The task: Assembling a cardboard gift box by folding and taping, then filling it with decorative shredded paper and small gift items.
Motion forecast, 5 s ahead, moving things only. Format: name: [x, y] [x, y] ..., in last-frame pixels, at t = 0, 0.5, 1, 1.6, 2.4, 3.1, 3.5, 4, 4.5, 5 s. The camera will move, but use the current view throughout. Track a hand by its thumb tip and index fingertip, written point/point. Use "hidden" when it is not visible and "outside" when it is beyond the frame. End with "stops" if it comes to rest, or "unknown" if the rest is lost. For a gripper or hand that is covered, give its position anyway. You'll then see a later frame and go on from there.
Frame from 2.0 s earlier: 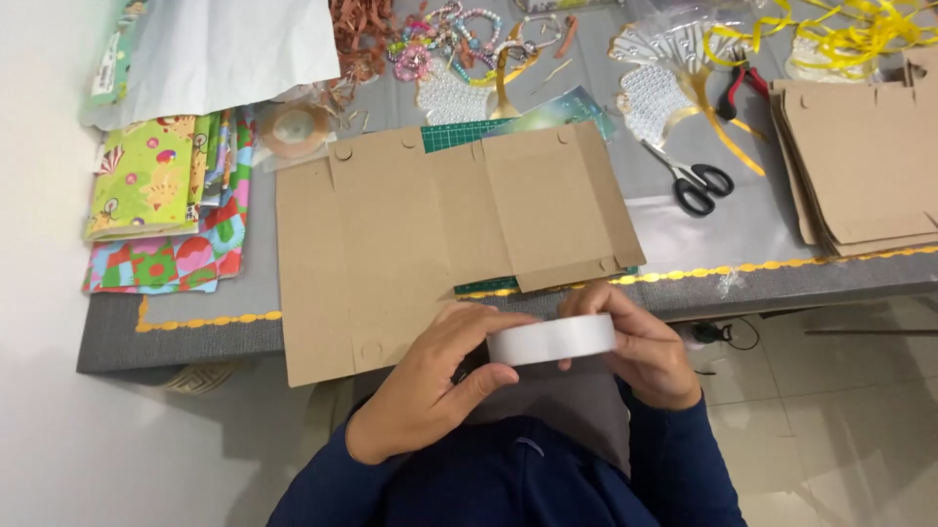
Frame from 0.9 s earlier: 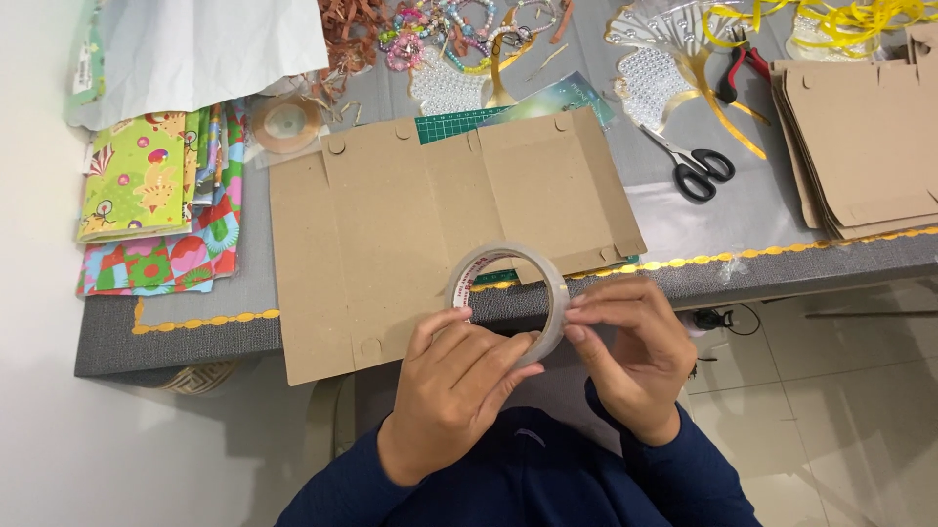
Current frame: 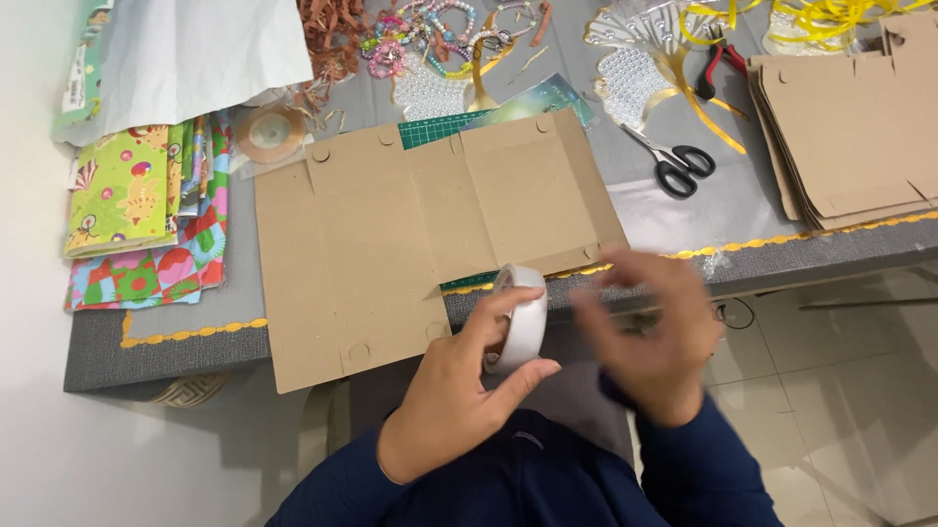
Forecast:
roll of clear tape: [517, 318] [498, 316] [508, 315] [513, 324] [507, 320] [495, 323] [641, 218] [716, 164] stops
black-handled scissors: [670, 161] [667, 165] [611, 301] [586, 307] [586, 301] [691, 178] [688, 159] stops
left hand: [553, 368]/[539, 295] [534, 351]/[515, 273] [543, 364]/[523, 280] [546, 378]/[536, 293] [535, 372]/[508, 254] [489, 359]/[473, 249] [460, 339]/[456, 240] [412, 290]/[482, 252] [402, 295]/[472, 255] [493, 290]/[478, 266]
right hand: [578, 284]/[614, 258] [680, 184]/[689, 164] [634, 329]/[610, 274] [610, 334]/[591, 289] [611, 328]/[590, 279] [651, 222]/[659, 171] [685, 193]/[663, 196] [597, 215]/[603, 211] [485, 247]/[498, 260] [519, 260]/[518, 258]

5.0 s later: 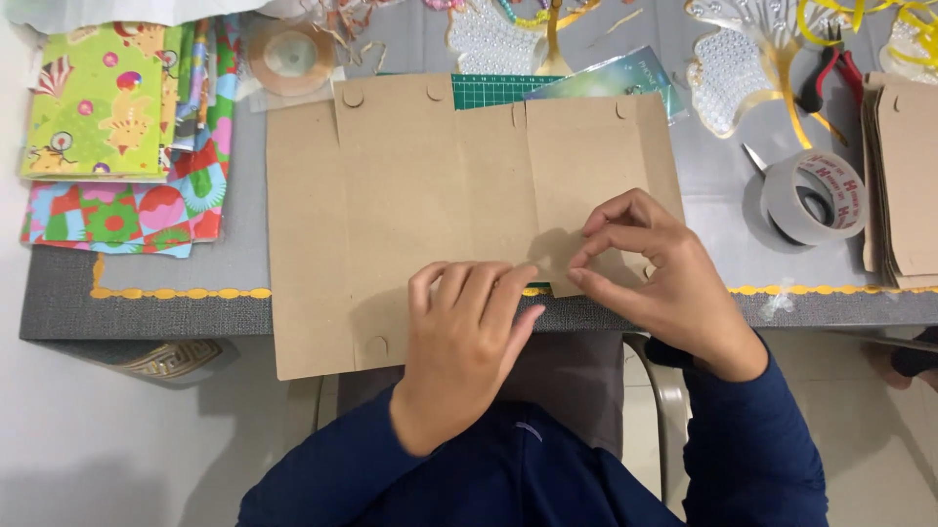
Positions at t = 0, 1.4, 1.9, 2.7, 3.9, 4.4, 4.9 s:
left hand: [538, 300]/[530, 274] [527, 272]/[536, 284] [530, 274]/[535, 280] [533, 273]/[540, 276] [538, 270]/[538, 276] [531, 272]/[535, 275] [530, 275]/[535, 272]
right hand: [573, 271]/[572, 269] [563, 282]/[557, 278] [562, 285]/[554, 280] [568, 277]/[561, 269] [558, 279]/[552, 274] [555, 263]/[553, 267] [559, 274]/[552, 265]

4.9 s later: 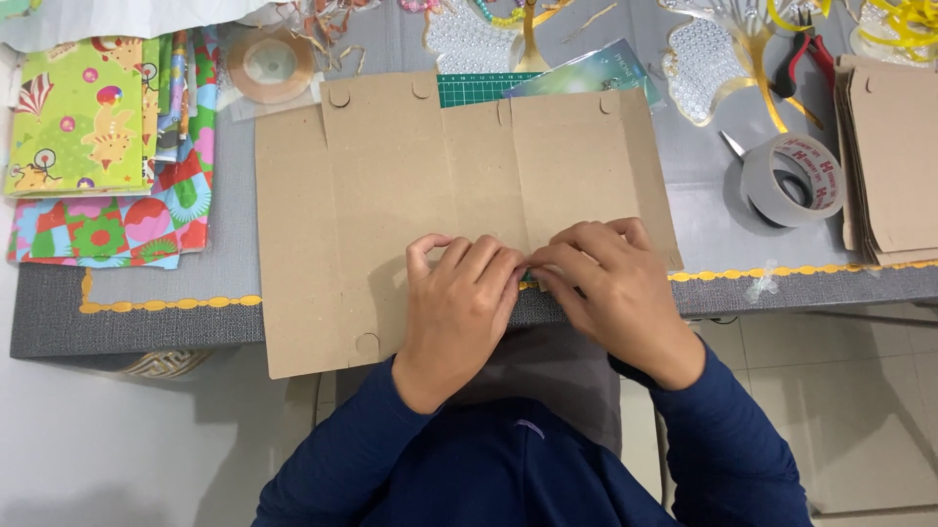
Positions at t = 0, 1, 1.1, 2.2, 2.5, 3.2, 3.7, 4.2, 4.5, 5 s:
roll of clear tape: [793, 180] [805, 151] [802, 138] [796, 148] stops
black-handled scissors: [761, 168] [761, 168] [761, 168] [712, 208] [607, 258] [543, 277] [540, 271] [695, 198] [747, 188] [735, 163]
left hand: [515, 267]/[519, 264] [519, 256]/[522, 260] [519, 254]/[521, 258] [494, 247]/[502, 245] [494, 251]/[501, 252] [493, 248]/[500, 249] [492, 248]/[499, 254] [501, 259]/[511, 236] [482, 322]/[501, 318] outside
right hand: [543, 264]/[536, 256] [767, 161]/[776, 117] [766, 135]/[782, 101] [723, 242]/[746, 215] [620, 285]/[611, 246] [554, 300]/[551, 259] [554, 293]/[547, 255] [677, 217]/[714, 186] [747, 207]/[758, 193] [694, 216]/[710, 192]

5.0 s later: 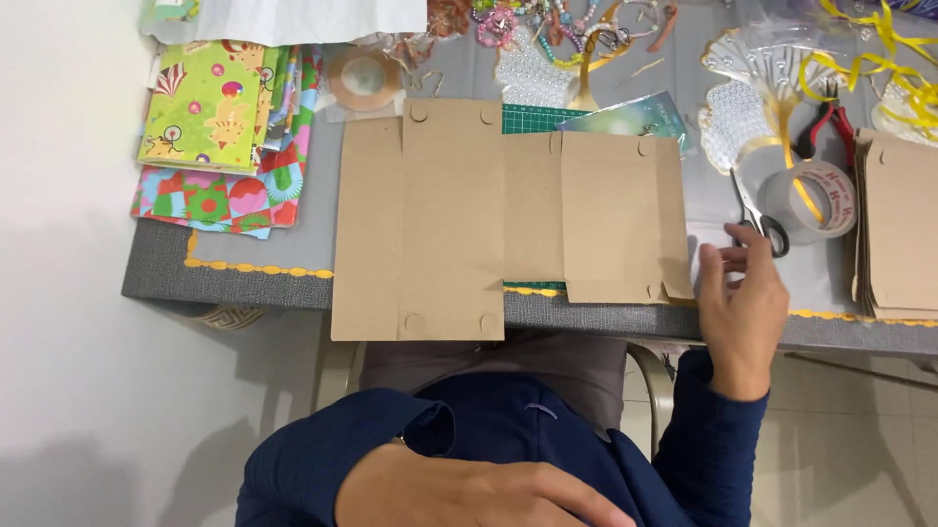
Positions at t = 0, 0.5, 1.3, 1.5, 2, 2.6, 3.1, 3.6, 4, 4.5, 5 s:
brown cardboard gift box blank: [506, 214] [517, 190] [538, 147] [543, 136] [530, 110] [524, 140] [526, 144] [527, 140] [527, 134] [533, 142] [529, 142]
left hand: outside [356, 349]/[383, 319] [493, 286]/[503, 282] [488, 283]/[502, 266] [517, 238]/[523, 228] [494, 256]/[511, 227] [497, 256]/[493, 259] [503, 256]/[500, 258] [511, 274]/[502, 261] [478, 261]/[469, 262] [527, 246]/[528, 242]
right hand: [711, 249]/[728, 230] [701, 217]/[730, 180] [640, 206]/[648, 160] [566, 306]/[561, 262] [562, 252]/[551, 248] [516, 264]/[521, 287] [515, 263]/[521, 286] [511, 255]/[517, 279] [510, 256]/[520, 271] [557, 250]/[558, 209] [601, 217]/[598, 221]

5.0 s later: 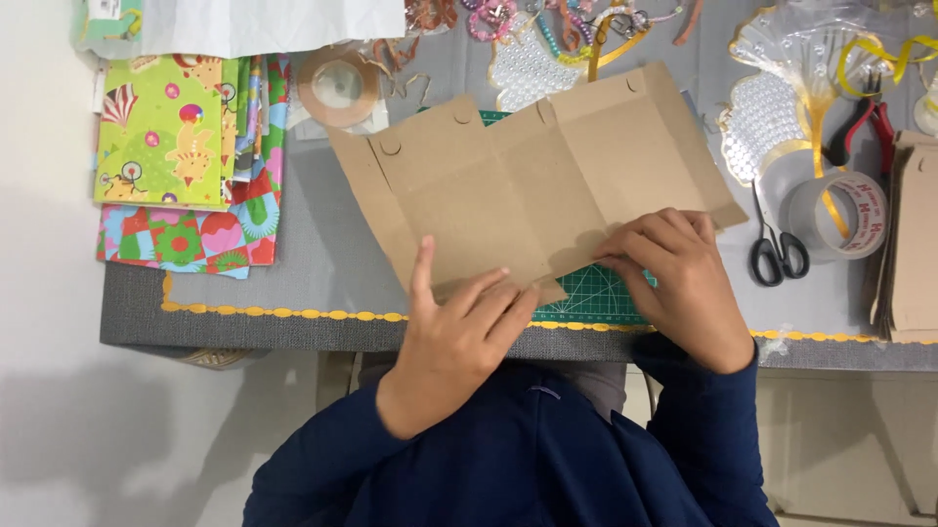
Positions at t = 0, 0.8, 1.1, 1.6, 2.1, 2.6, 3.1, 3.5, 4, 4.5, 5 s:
brown cardboard gift box blank: [528, 198] [524, 215] [519, 219] [516, 226] [516, 228] [517, 227] [520, 228] [512, 214] [536, 212] [553, 202] [564, 195]
left hand: [525, 295]/[526, 294] [545, 312]/[541, 318] [546, 326]/[541, 330] [516, 323]/[520, 329] [525, 325]/[519, 337] [518, 322]/[523, 327] [511, 317]/[534, 302] [452, 344]/[475, 302] [470, 369]/[475, 309] [482, 329]/[503, 305] [501, 314]/[512, 305]
right hand: [607, 252]/[604, 257] [569, 287]/[561, 286] [575, 294]/[558, 277] [556, 306]/[546, 295] [556, 310]/[544, 301] [543, 314]/[539, 307] [545, 307]/[545, 312] [597, 275]/[581, 267] [537, 363]/[548, 305] [565, 332]/[564, 333] [594, 320]/[593, 319]

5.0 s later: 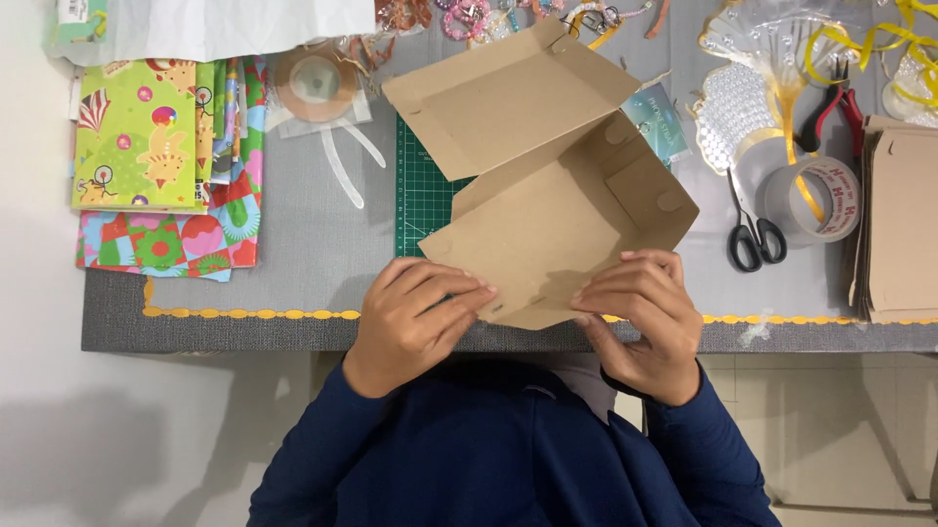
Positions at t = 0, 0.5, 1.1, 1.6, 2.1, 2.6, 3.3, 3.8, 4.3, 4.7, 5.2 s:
left hand: [484, 304]/[494, 294] [435, 212]/[442, 210] [433, 204]/[446, 211] [432, 308]/[454, 266] [481, 320]/[482, 326] [534, 314]/[536, 329] [552, 307]/[547, 327] [550, 309]/[546, 332] [551, 318]/[544, 340] [546, 309]/[546, 330] [546, 305]/[546, 326]
right hand: [574, 305]/[573, 304] [552, 311]/[551, 316] [544, 318]/[542, 323] [546, 319]/[545, 322] [583, 301]/[582, 299] [562, 290]/[569, 284] [573, 312]/[569, 308] [573, 310]/[571, 311] [570, 316]/[570, 314] [566, 311]/[566, 309] [567, 312]/[562, 312]

